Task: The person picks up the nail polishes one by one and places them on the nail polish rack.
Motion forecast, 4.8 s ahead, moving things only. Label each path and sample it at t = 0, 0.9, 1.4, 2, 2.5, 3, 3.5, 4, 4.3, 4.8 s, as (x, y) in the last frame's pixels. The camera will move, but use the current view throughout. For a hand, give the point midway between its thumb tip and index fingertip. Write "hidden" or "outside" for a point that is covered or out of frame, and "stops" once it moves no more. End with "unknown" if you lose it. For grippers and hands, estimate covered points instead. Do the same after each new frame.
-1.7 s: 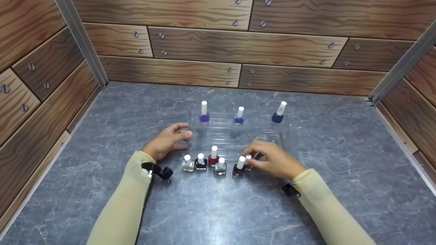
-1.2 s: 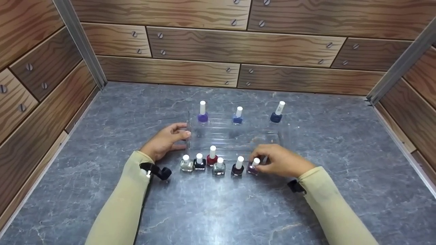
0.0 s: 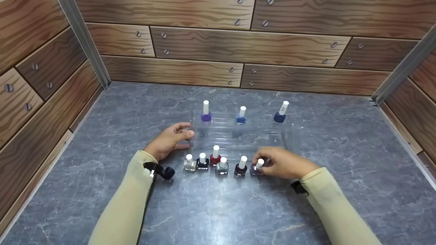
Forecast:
plum nail polish bottle: (258, 167) (255, 170) (265, 153) (284, 128) (282, 132) stops
right hand: (262, 170) (259, 173) (269, 158) (288, 132) (286, 135) (286, 134) (285, 133) (291, 125) (295, 123) (290, 127)

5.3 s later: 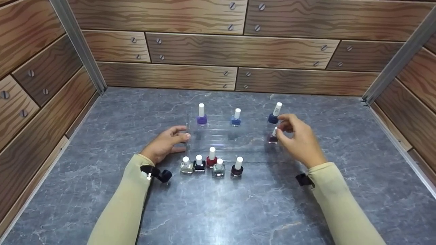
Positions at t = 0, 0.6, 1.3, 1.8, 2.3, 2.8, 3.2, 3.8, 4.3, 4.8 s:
dark maroon nail polish bottle: (237, 167) (236, 167) (243, 165) (244, 166) (244, 166) (244, 166) (245, 166) (245, 153) (251, 135) (256, 130)
right hand: (282, 127) (243, 169) (246, 169) (249, 170) (249, 170) (248, 170) (249, 171) (248, 160) (255, 141) (259, 135)

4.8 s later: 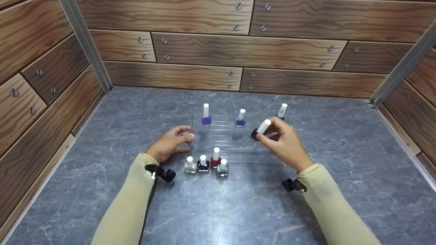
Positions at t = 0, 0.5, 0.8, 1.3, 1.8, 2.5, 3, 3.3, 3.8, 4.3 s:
dark maroon nail polish bottle: (260, 131) (257, 131) (248, 131) (241, 133) stops
gray-green nail polish bottle: (223, 169) (223, 169) (223, 169) (223, 169) (223, 169) (223, 169) (223, 169) (223, 169) (229, 167) (234, 164)
right hand: (264, 136) (261, 135) (254, 137) (247, 138) (246, 135) (260, 142) (250, 153) (235, 165) (235, 165) (240, 163)

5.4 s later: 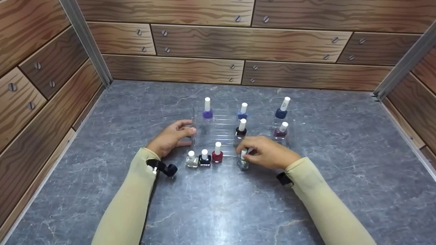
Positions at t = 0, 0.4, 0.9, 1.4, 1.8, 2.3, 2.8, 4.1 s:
gray-green nail polish bottle: (243, 160) (242, 161) (241, 160) (237, 161) (238, 146) (221, 121) (207, 124) (206, 127)
right hand: (245, 158) (245, 159) (247, 160) (243, 164) (243, 152) (226, 128) (213, 126) (235, 128)

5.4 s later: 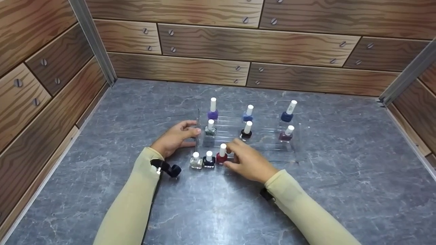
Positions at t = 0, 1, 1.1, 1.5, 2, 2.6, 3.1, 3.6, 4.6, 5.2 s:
red nail polish bottle: (222, 155) (226, 157) (226, 158) (228, 159) (239, 148) (271, 138) (283, 139) (292, 143) (290, 147) (290, 147)
right hand: (230, 160) (234, 163) (235, 163) (235, 162) (245, 155) (274, 146) (286, 147) (292, 151) (294, 153) (294, 154)

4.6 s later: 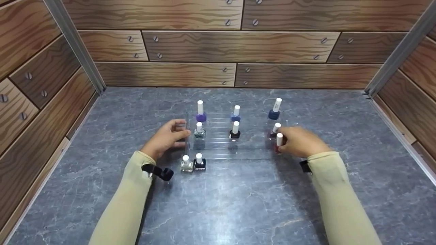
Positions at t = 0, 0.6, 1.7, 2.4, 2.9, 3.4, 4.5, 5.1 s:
black square nail polish bottle: (199, 162) (199, 162) (199, 162) (199, 162) (207, 164) (207, 165) (243, 139) (239, 145)
right hand: (283, 150) (283, 150) (286, 137) (208, 160) (209, 162) (215, 168) (248, 145) (245, 149)

